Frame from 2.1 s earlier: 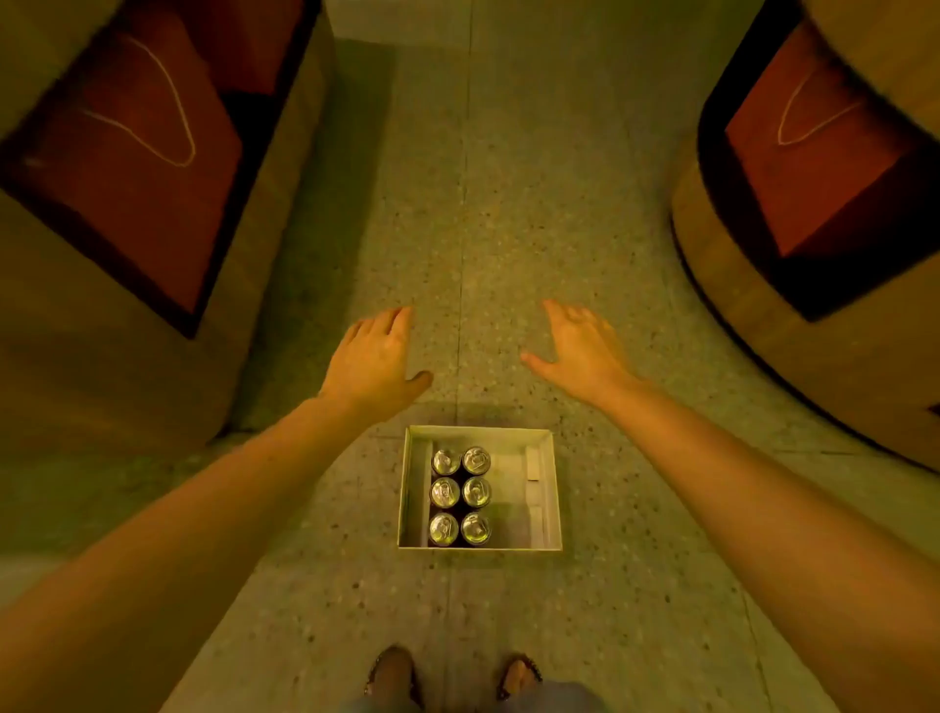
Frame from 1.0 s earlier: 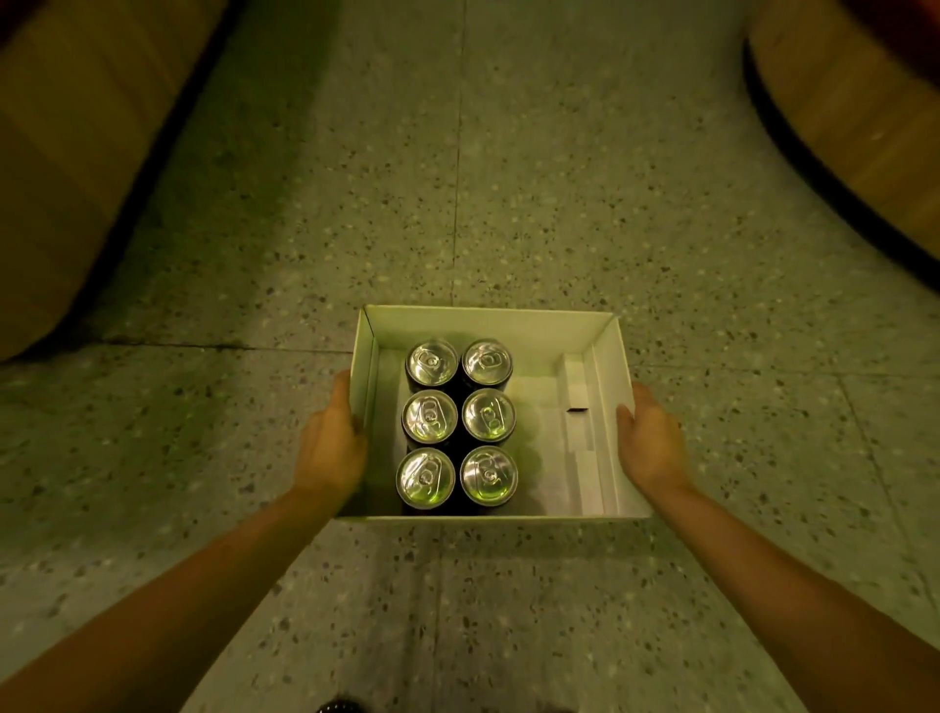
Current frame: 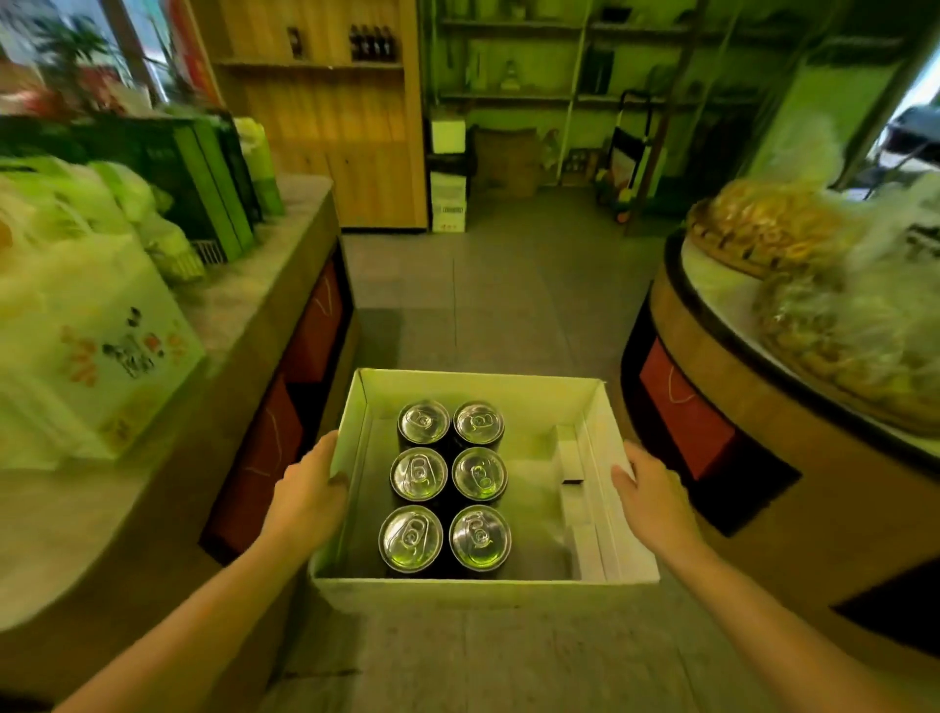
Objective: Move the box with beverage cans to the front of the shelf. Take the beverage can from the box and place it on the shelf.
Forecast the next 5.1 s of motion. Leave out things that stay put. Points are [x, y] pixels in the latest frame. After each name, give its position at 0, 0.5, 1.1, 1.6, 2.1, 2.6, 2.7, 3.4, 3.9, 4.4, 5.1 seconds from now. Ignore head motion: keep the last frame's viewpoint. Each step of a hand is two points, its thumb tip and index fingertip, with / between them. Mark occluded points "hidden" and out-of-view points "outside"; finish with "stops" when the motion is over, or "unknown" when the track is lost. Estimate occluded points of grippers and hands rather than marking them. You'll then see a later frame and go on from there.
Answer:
white cardboard box: [485, 488] [499, 279] [480, 146] [458, 100] [422, 80] [357, 74] [347, 72] [294, 75] [285, 117] [300, 185] [310, 237]
black Pepsi can: [425, 426] [448, 223] [445, 118] [433, 80] [398, 70] [335, 66] [325, 64] [277, 70] [275, 115] [292, 183] [303, 235]
black Pepsi can: [479, 428] [493, 227] [471, 119] [452, 82] [411, 68] [347, 65] [338, 62] [288, 70] [286, 116] [302, 183] [312, 236]
black Pepsi can: [419, 476] [445, 252] [448, 131] [435, 89] [402, 76] [339, 72] [329, 69] [279, 75] [273, 119] [290, 187] [302, 240]
black Pepsi can: [479, 476] [495, 256] [476, 130] [455, 90] [417, 74] [353, 70] [342, 67] [291, 74] [284, 119] [300, 186] [310, 239]
black Pepsi can: [411, 540] [440, 286] [450, 145] [435, 98] [407, 85] [344, 81] [334, 78] [282, 82] [271, 122] [287, 190] [299, 243]
black Pepsi can: [480, 540] [498, 289] [482, 142] [458, 96] [424, 78] [359, 74] [348, 71] [294, 77] [282, 121] [298, 190] [308, 242]
left hand: [340, 469]/[342, 419] [371, 276]/[373, 241] [399, 158]/[396, 140] [400, 107]/[399, 95] [375, 93]/[368, 86] [317, 81]/[310, 75] [309, 80]/[302, 73] [261, 84]/[257, 78] [260, 125]/[261, 120] [276, 190]/[279, 186] [289, 238]/[292, 236]
right hand: [616, 457]/[603, 443] [610, 268]/[600, 260] [539, 142]/[532, 146] [501, 97]/[497, 99] [449, 75]/[445, 75] [381, 71]/[378, 73] [371, 69]/[368, 72] [319, 74]/[318, 75] [313, 121]/[318, 121] [325, 186]/[329, 186] [333, 239]/[336, 239]

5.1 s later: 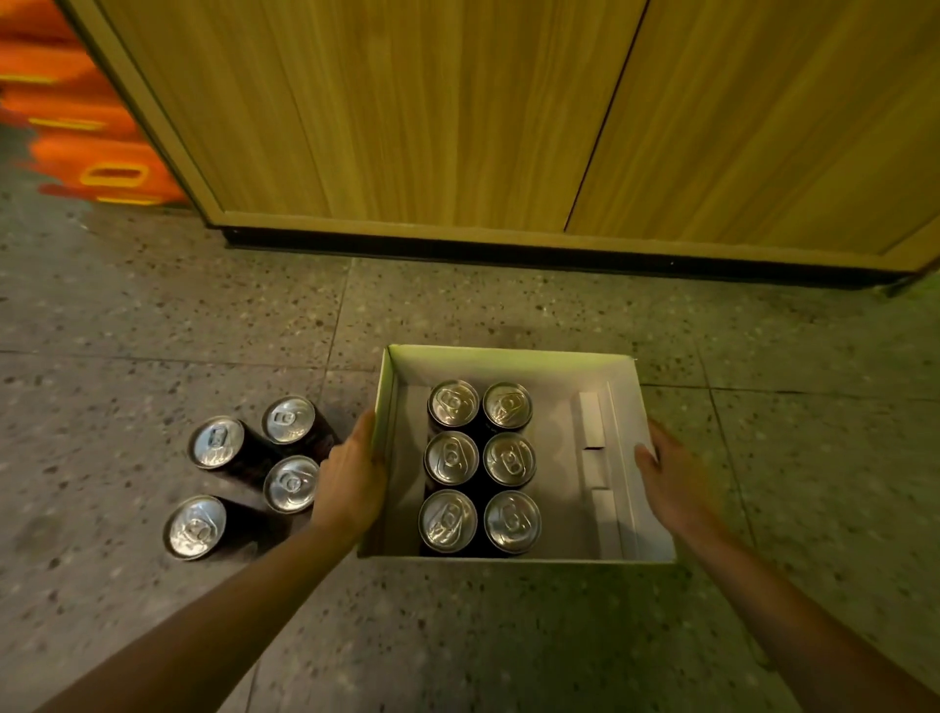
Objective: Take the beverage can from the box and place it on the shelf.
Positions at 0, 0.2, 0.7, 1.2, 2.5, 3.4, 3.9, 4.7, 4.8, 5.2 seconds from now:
left hand: [373, 447]/[380, 403] [374, 457]/[379, 410] [427, 435]/[449, 376] [469, 433]/[465, 376] unknown
right hand: [636, 444]/[634, 416] [634, 453]/[632, 427] [527, 441]/[521, 388] [485, 425]/[497, 376] unknown

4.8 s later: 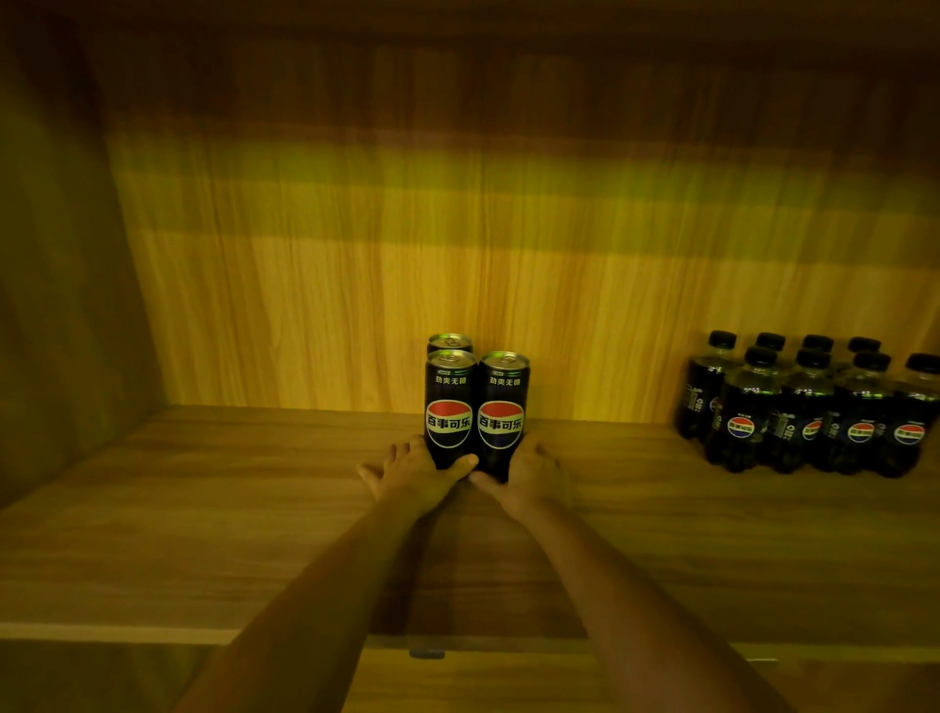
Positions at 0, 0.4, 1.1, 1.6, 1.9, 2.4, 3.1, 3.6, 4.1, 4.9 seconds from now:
black Pepsi can: [451, 413] [449, 389] stops
black Pepsi can: [501, 415] [504, 389] stops
left hand: [474, 455]/[419, 430] [445, 449]/[380, 372] outside/[236, 608] unknown
right hand: [466, 474]/[514, 442] [510, 461]/[542, 384] outside/[514, 624] unknown

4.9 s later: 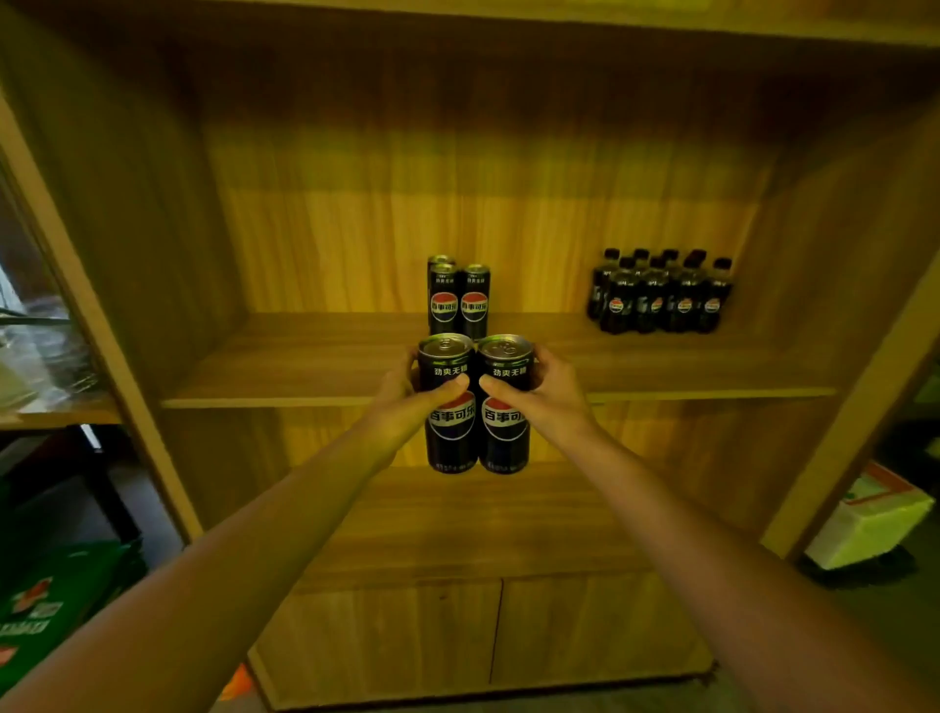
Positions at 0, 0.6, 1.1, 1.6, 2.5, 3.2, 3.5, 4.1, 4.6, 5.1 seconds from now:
black Pepsi can: [449, 404] [451, 319] [448, 318] [447, 321] [445, 302] stops
black Pepsi can: [505, 404] [486, 315] [481, 316] [481, 319] [479, 302] stops
left hand: [469, 377]/[443, 338] [462, 309]/[442, 290] [460, 310]/[442, 291] [453, 348]/[426, 338] [434, 323]/[408, 280] [383, 540]/[360, 464] [391, 652]/[367, 573] outside outside outside
right hand: [479, 376]/[505, 343] [469, 303]/[488, 287] [466, 305]/[486, 290] [465, 346]/[484, 346] [472, 322]/[486, 280] [428, 555]/[453, 477] [431, 662]/[452, 578] outside outside outside

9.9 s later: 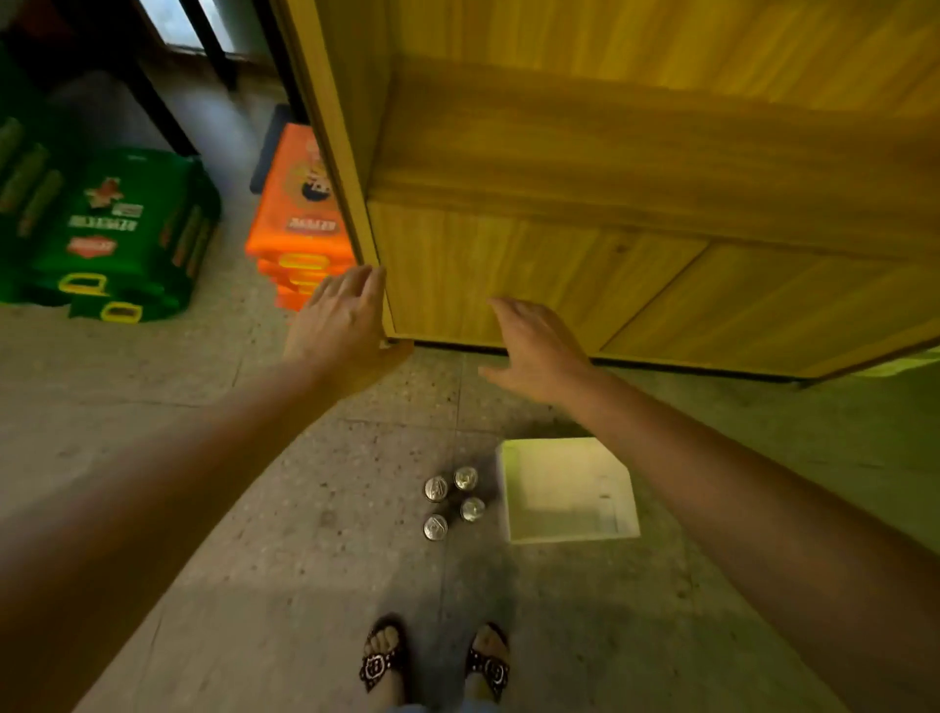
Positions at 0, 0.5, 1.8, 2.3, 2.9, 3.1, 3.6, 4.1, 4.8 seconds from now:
black Pepsi can: [436, 490] [436, 490] [453, 267] hidden hidden outside outside outside outside
black Pepsi can: [466, 479] [466, 479] [569, 266] hidden hidden outside outside outside outside
left hand: [413, 338]/[381, 257] [440, 492]/[423, 452] [486, 231]/[468, 188] unknown
right hand: [475, 363]/[492, 297] [461, 480]/[467, 448] [541, 202]/[568, 188] unknown

